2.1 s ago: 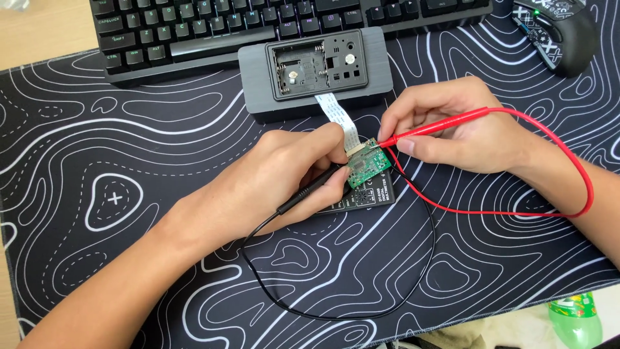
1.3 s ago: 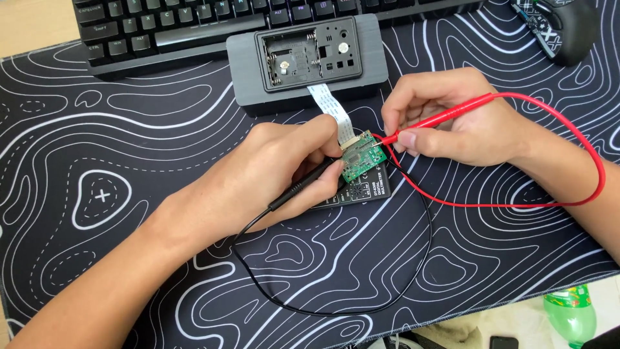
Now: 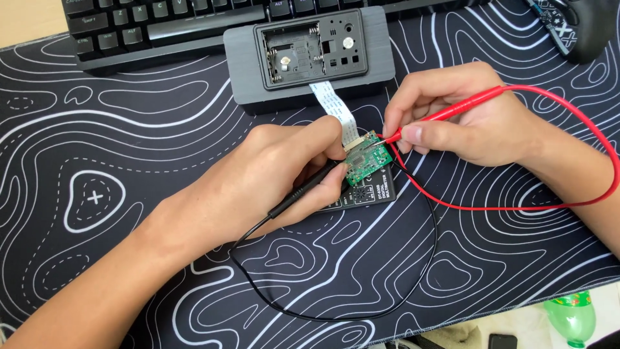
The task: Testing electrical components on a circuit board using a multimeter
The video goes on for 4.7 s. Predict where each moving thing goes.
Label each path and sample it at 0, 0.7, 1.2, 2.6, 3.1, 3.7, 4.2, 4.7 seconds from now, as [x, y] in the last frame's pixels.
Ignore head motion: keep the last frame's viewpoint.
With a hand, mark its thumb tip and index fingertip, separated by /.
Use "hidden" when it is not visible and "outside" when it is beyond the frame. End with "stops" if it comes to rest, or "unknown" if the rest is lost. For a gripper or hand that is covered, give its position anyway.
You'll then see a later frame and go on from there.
red multimeter probe: [446, 113] [452, 108] [457, 103] [427, 104] [437, 95] [433, 92] [431, 96] [429, 97]
left hand: [342, 168]/[326, 177] [345, 173]/[323, 179] [343, 169]/[324, 176] [344, 167]/[329, 168] [343, 166]/[329, 172] [346, 163]/[314, 172] [353, 170]/[337, 172] [353, 167]/[340, 174]
right hand: [399, 132]/[390, 132] [406, 127]/[399, 128] [405, 118]/[407, 108] [380, 117]/[385, 126] [388, 107]/[396, 122] [388, 107]/[394, 120] [387, 113]/[393, 124] [385, 112]/[391, 123]

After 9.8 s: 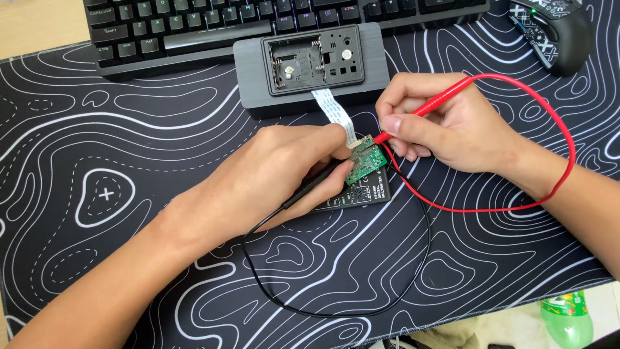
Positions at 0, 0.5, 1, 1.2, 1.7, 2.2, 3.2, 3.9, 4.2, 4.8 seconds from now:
small green circuit board: [365, 161] [365, 161] [364, 161] [364, 161] [364, 160] [363, 160] [362, 162] [364, 159] [367, 159] [368, 148]
left hand: [342, 161]/[317, 177] [343, 165]/[329, 178] [341, 167]/[324, 178] [340, 168]/[323, 178] [340, 168]/[323, 179] [342, 168]/[328, 177] [341, 167]/[328, 177] [348, 168]/[337, 177] [349, 166]/[338, 173] [351, 161]/[338, 167]
right hand: [382, 120]/[387, 131] [383, 120]/[388, 132] [383, 119]/[388, 130] [382, 119]/[388, 131] [381, 119]/[388, 130] [380, 119]/[385, 132] [375, 132]/[374, 128] [387, 116]/[393, 120] [385, 120]/[391, 125] [384, 114]/[389, 114]

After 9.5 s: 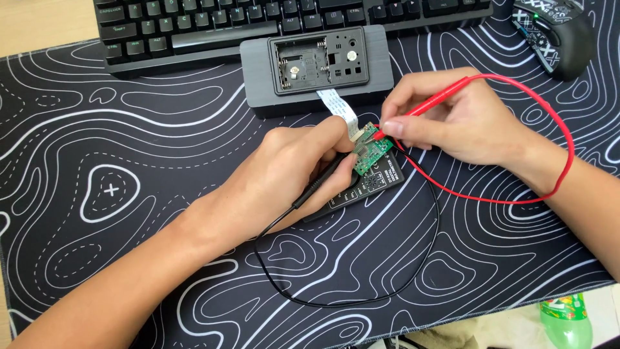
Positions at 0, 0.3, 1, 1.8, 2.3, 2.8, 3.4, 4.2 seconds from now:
red multimeter probe: [422, 108] [424, 102] [425, 99] [430, 94] [425, 99] stops
right hand: [382, 127]/[385, 125] [384, 120]/[387, 119] [391, 122]/[395, 109] [394, 119]/[397, 105] [392, 125]/[390, 110] [390, 129]/[387, 118] stops

